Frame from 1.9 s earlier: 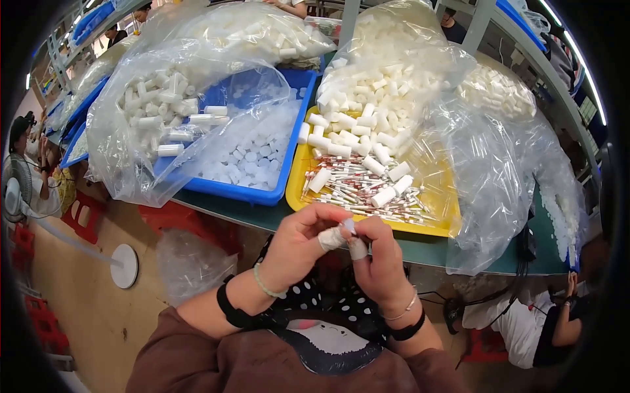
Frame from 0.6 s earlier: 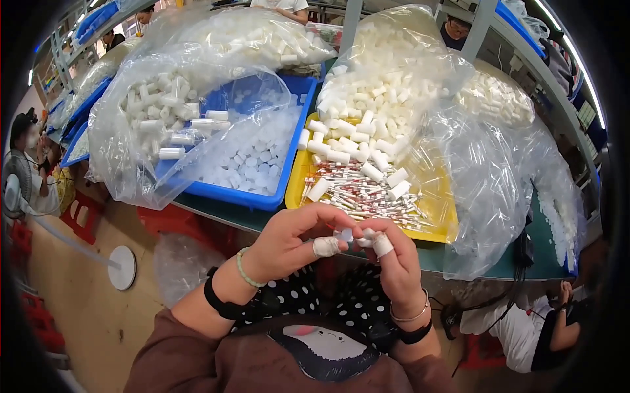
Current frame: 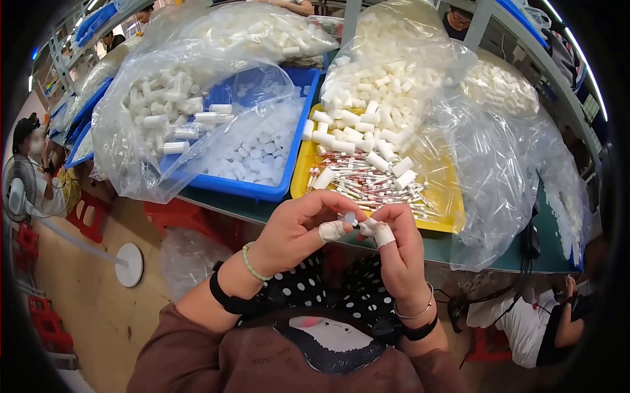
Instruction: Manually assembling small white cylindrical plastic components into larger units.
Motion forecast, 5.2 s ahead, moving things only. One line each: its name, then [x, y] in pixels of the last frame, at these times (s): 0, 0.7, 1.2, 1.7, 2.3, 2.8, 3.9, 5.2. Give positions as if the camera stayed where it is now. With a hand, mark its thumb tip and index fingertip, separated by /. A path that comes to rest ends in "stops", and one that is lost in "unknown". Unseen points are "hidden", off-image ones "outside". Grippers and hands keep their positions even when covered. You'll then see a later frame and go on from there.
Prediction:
translucent round cap with wired component: [349, 219] [355, 225] [331, 206] [336, 209] [321, 194] [330, 202] hidden [347, 202]
white plastic cylinder: [369, 227] [370, 234] [349, 218] [355, 220] [341, 204] [350, 215] hidden [353, 217]
clear plastic tube: hidden hidden hidden hidden [390, 216] [368, 226] hidden [356, 222]
left hand: [343, 226]/[353, 205] [361, 234]/[371, 212] [331, 206]/[346, 201] [339, 210]/[352, 203] [321, 194]/[337, 185] [332, 205]/[347, 195] [375, 265]/[395, 257] [339, 199]/[360, 187]
right hand: [378, 227]/[372, 218] [369, 234]/[372, 218] [443, 185]/[440, 168] [423, 169]/[417, 153] [390, 223]/[401, 207] [368, 239]/[377, 229] [368, 261]/[359, 250] [362, 238]/[361, 217]

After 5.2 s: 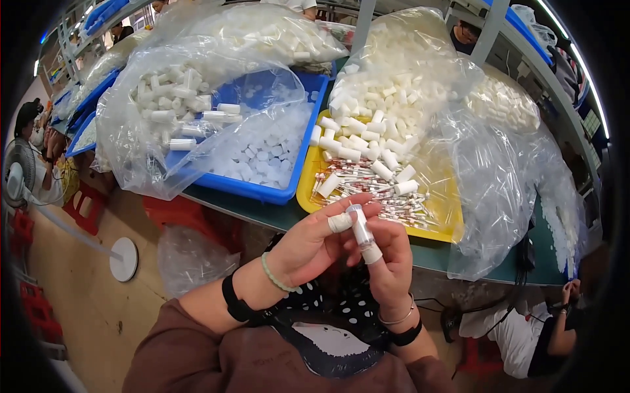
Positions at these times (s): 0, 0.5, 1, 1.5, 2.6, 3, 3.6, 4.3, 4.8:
translucent round cap with wired component: [353, 209] [358, 241] [351, 214] [353, 217] hidden hidden hidden hidden hidden
white plastic cylinder: [359, 225] [357, 251] [356, 231] [351, 234] hidden hidden hidden hidden hidden
clear plastic tube: [361, 230] [357, 255] [357, 236] [350, 238] hidden hidden hidden hidden hidden
translucent round cap: hidden hidden hidden hidden hidden hidden [275, 157] [296, 177] [322, 181]
left hand: [347, 207]/[367, 196] [348, 217]/[363, 235] [335, 205]/[357, 209] [341, 205]/[364, 208] [262, 170]/[275, 153] [272, 175]/[274, 170] [274, 168]/[279, 151] [285, 172]/[305, 164] [305, 182]/[323, 170]
right hand: [367, 245]/[366, 225] [346, 265]/[346, 255] [359, 252]/[358, 227] [351, 254]/[354, 232] [394, 205]/[392, 191] [351, 190]/[335, 173] [402, 200]/[393, 188] [356, 195]/[357, 188] [372, 163]/[375, 148]

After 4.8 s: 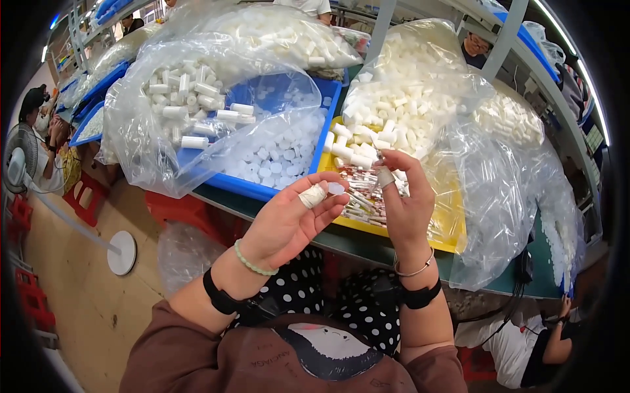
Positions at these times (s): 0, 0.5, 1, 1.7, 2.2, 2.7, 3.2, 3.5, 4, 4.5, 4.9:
translucent round cap: [336, 188] [339, 190] [348, 198] [350, 199] [353, 202] [358, 220] [352, 229] [306, 182] [316, 184] [349, 219] [353, 213]
small white component with wire leads: [378, 163] [410, 151] [369, 210] [369, 208] [366, 213] [363, 226] [337, 204] [319, 188] [334, 191] [360, 221] [363, 220]
white plastic cylinder: [339, 194] [339, 194] [339, 194] [339, 194] [339, 194] [339, 194] [339, 194] [339, 194] [356, 203] [374, 223] [370, 226]
left hand: [320, 187]/[337, 177] [323, 190]/[340, 178] [335, 199]/[350, 191] [340, 201]/[341, 193] [342, 207]/[344, 196] [352, 227]/[361, 209] [350, 236]/[355, 221] [309, 190]/[312, 175] [310, 189]/[315, 175] [349, 232]/[353, 207] [350, 217]/[355, 202]
right hand: [384, 173]/[388, 158] [403, 163]/[403, 154] [370, 222]/[383, 212] [371, 223]/[383, 214] [364, 226]/[374, 219] [368, 231]/[367, 226] [348, 237]/[358, 231] [367, 202]/[370, 186] [359, 216]/[357, 192] [369, 235]/[378, 211] [368, 239]/[378, 228]

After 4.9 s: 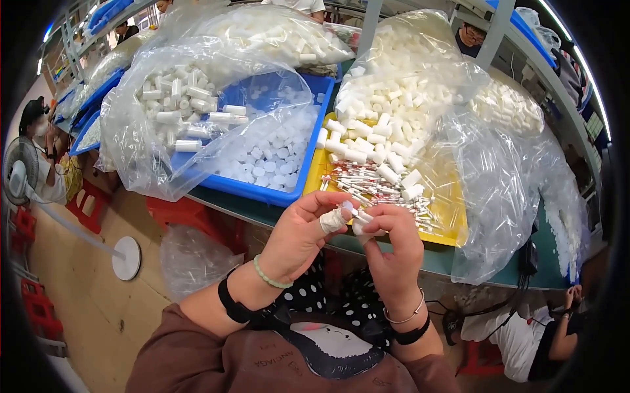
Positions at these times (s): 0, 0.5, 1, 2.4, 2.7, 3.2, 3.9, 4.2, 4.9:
translucent round cap: [346, 208] [361, 226] [337, 208] hidden hidden [352, 217] [358, 216] [355, 217] [342, 211]
white plastic cylinder: [365, 221] [375, 232] [354, 219] [354, 217] [354, 219] [362, 226] [366, 226] [365, 227] [359, 222]
clear plastic tube: hidden hidden hidden [374, 227] [373, 234] [366, 229] [368, 229] [366, 229] [395, 237]
left hand: [343, 213]/[348, 197] [365, 235]/[373, 215] [334, 205]/[351, 201] [341, 200]/[357, 198] [341, 199]/[358, 200] [343, 209]/[368, 207] [347, 214]/[370, 212] [340, 212]/[365, 207] [341, 209]/[360, 205]
right hand: [364, 234]/[373, 223] [370, 233]/[378, 220] [436, 191]/[430, 171] [380, 247]/[386, 225] [386, 249]/[388, 228] [375, 242]/[380, 227] [357, 243]/[365, 210] [358, 247]/[365, 215] [382, 247]/[391, 227]

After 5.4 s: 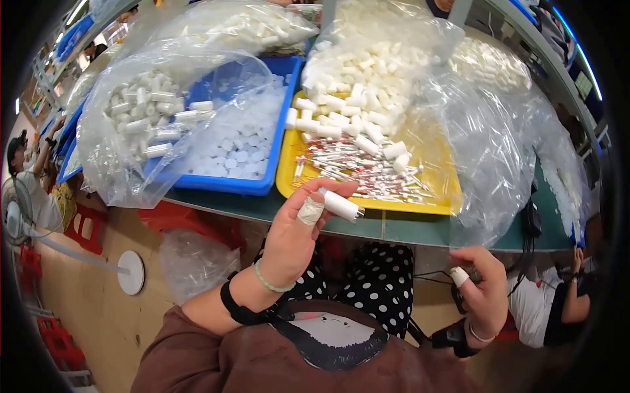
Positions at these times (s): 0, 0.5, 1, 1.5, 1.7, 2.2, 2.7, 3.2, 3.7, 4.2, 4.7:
translucent round cap: [322, 195] [355, 229] [364, 226] [375, 222] [378, 221] [386, 225] [374, 223] [349, 177] [344, 188] [339, 188] [339, 200]
white plastic cylinder: [341, 206] [368, 234] hidden hidden hidden hidden hidden [354, 196] [336, 210] [338, 208] [333, 219]
clear plastic tube: hidden hidden hidden hidden hidden hidden hidden [357, 201] [336, 215] [340, 214] [333, 223]
left hand: [315, 192]/[341, 185] [360, 239]/[373, 216] [366, 193]/[387, 179] [366, 198]/[395, 187] [369, 204]/[392, 188] [368, 196]/[397, 192] [361, 240]/[383, 207] [343, 190]/[352, 164] [325, 174]/[361, 176] [322, 180]/[346, 185] [326, 184]/[345, 192]
right hand: [454, 275]/[452, 254] [365, 240]/[358, 212] [363, 210]/[350, 201] [352, 232]/[355, 205] [355, 235]/[359, 206] [360, 237]/[365, 217] [355, 231]/[350, 209] [379, 208]/[354, 189] [339, 231]/[340, 216] [350, 227]/[342, 203] [342, 237]/[337, 214]

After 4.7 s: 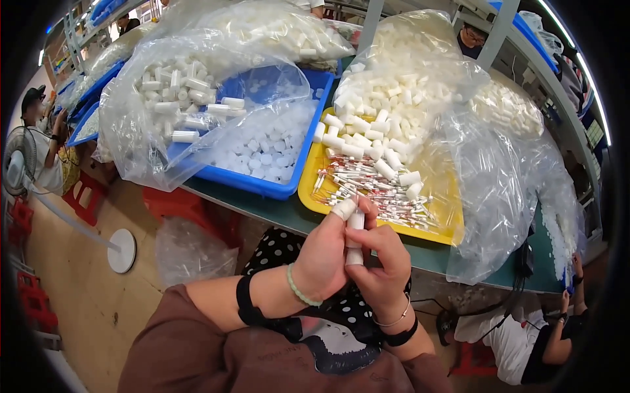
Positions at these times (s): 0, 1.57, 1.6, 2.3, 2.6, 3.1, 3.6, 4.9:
white plastic cylinder: [354, 230] [176, 124] stops
clear plastic tube: [354, 234] [176, 124] stops
translucent round cap: hidden hidden hidden hidden [303, 162] [353, 195] [356, 198] [363, 206]
left hand: [346, 198]/[363, 208] [267, 168]/[279, 159] [266, 168]/[279, 160] [280, 154]/[290, 139] [299, 164]/[309, 151] [347, 204]/[358, 183] [346, 201]/[364, 191] [356, 214]/[367, 196]
right hand: [353, 250]/[353, 227] [425, 204]/[426, 184] [424, 203]/[425, 184] [365, 194]/[362, 184] [383, 194]/[372, 178] [382, 227]/[390, 211] [381, 227]/[393, 215] [364, 226]/[375, 210]

